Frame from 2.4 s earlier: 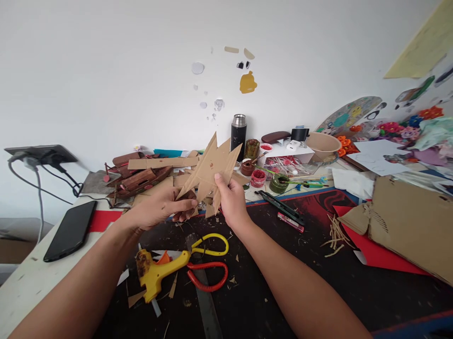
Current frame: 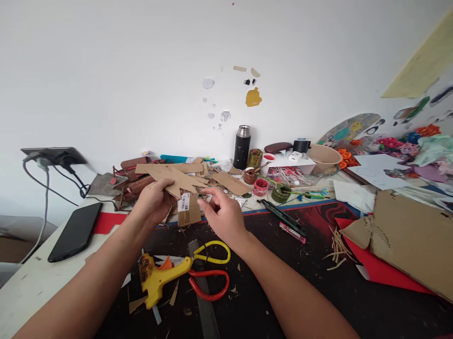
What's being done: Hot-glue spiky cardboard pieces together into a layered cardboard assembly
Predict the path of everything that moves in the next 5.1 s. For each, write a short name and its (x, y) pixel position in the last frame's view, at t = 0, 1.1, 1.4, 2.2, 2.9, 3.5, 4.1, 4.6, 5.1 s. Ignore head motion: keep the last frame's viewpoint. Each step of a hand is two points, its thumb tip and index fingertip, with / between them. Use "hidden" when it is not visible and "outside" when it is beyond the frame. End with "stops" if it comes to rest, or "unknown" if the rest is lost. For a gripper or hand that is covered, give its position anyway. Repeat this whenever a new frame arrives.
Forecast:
spiky cardboard cutout: (172, 178) (178, 183) (178, 183) (169, 176) (158, 171) (167, 172) stops
left hand: (175, 181)/(174, 173) (180, 184)/(178, 176) (180, 183)/(178, 176) (171, 179)/(168, 174) (162, 173)/(156, 168) (169, 175)/(162, 171) (172, 175)/(165, 170) stops
right hand: (199, 200)/(199, 194) (202, 200)/(201, 198) (202, 200)/(201, 198) (206, 195)/(204, 196) (201, 196)/(203, 211) (188, 207)/(188, 209) (201, 189)/(198, 206) (201, 190)/(202, 207) (199, 194)/(203, 205)

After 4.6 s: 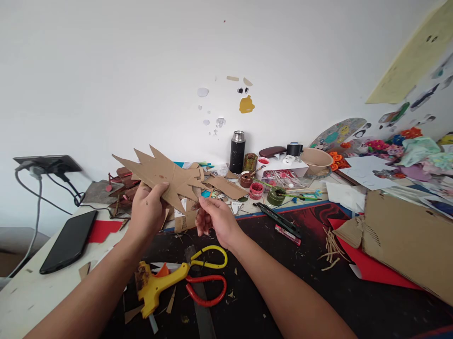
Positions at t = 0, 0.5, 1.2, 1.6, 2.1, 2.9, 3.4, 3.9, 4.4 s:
spiky cardboard cutout: (163, 176) (164, 176) (164, 177) (164, 177) (163, 176) (161, 177) (157, 175) (157, 175) (185, 191)
left hand: (169, 181)/(162, 177) (169, 182)/(164, 178) (170, 181)/(163, 175) (170, 181)/(164, 175) (170, 181)/(163, 175) (168, 180)/(160, 174) (164, 178)/(155, 172) (161, 178)/(154, 173) (185, 192)/(185, 185)
right hand: (197, 195)/(199, 212) (195, 200)/(199, 210) (195, 200)/(201, 210) (195, 199)/(202, 211) (195, 199)/(201, 210) (195, 199)/(200, 210) (201, 200)/(209, 213) (196, 197)/(201, 213) (210, 186)/(205, 199)

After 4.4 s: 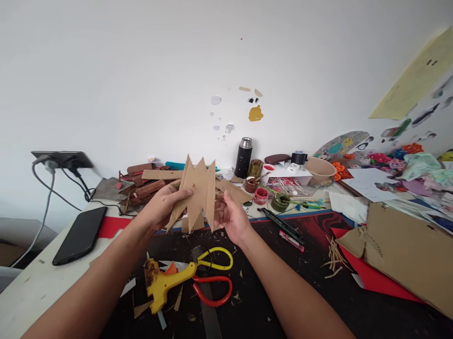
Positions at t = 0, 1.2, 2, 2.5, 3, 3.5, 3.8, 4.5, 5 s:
spiky cardboard cutout: (196, 192) (236, 179) (234, 180) (234, 179) (235, 181) (235, 181) (235, 183) stops
left hand: (197, 193)/(196, 186) (216, 201)/(212, 214) (222, 206)/(207, 221) (223, 205)/(205, 219) (221, 202)/(203, 216) (211, 195)/(198, 210) (209, 196)/(197, 210) stops

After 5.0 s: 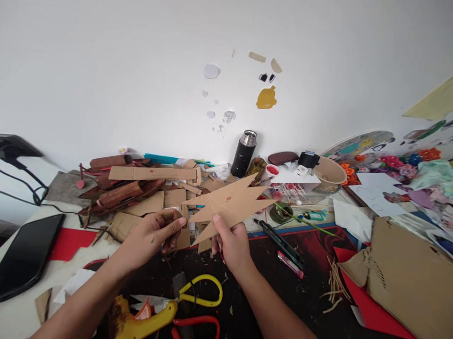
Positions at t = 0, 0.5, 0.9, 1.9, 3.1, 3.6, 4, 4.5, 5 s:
spiky cardboard cutout: (229, 203) (229, 204) (231, 203) (229, 205) (217, 209) (212, 210) (186, 230) (176, 208) (189, 223)
left hand: (195, 224)/(177, 236) (193, 223)/(175, 238) (183, 214)/(178, 209) (184, 220)/(184, 221) (178, 217)/(190, 199) (164, 206)/(174, 198) (177, 223)/(190, 211) (171, 213)/(171, 204) (185, 218)/(189, 207)
right hand: (210, 213)/(215, 231) (210, 213)/(214, 230) (216, 211)/(223, 233) (211, 213)/(216, 236) (205, 220)/(205, 236) (208, 220)/(208, 242) (194, 236)/(192, 258) (211, 213)/(206, 231) (187, 234)/(192, 242)

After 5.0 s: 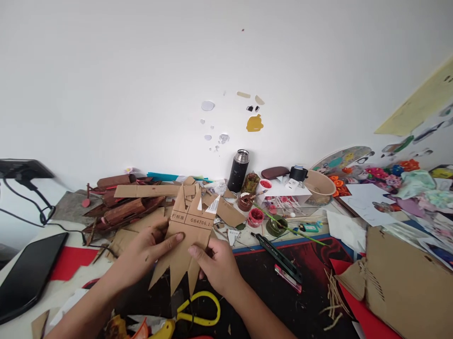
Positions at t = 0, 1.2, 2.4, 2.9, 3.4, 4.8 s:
spiky cardboard cutout: (188, 235) (165, 257) (162, 258) (181, 237) (168, 218) (170, 236)
left hand: (184, 230)/(188, 221) (153, 225)/(151, 226) (139, 219)/(136, 231) (177, 245)/(182, 221) (167, 233)/(177, 220) (168, 227)/(171, 212)
right hand: (186, 246)/(190, 256) (166, 283)/(173, 277) (162, 287)/(169, 283) (179, 258)/(179, 265) (191, 241)/(189, 246) (194, 240)/(190, 249)

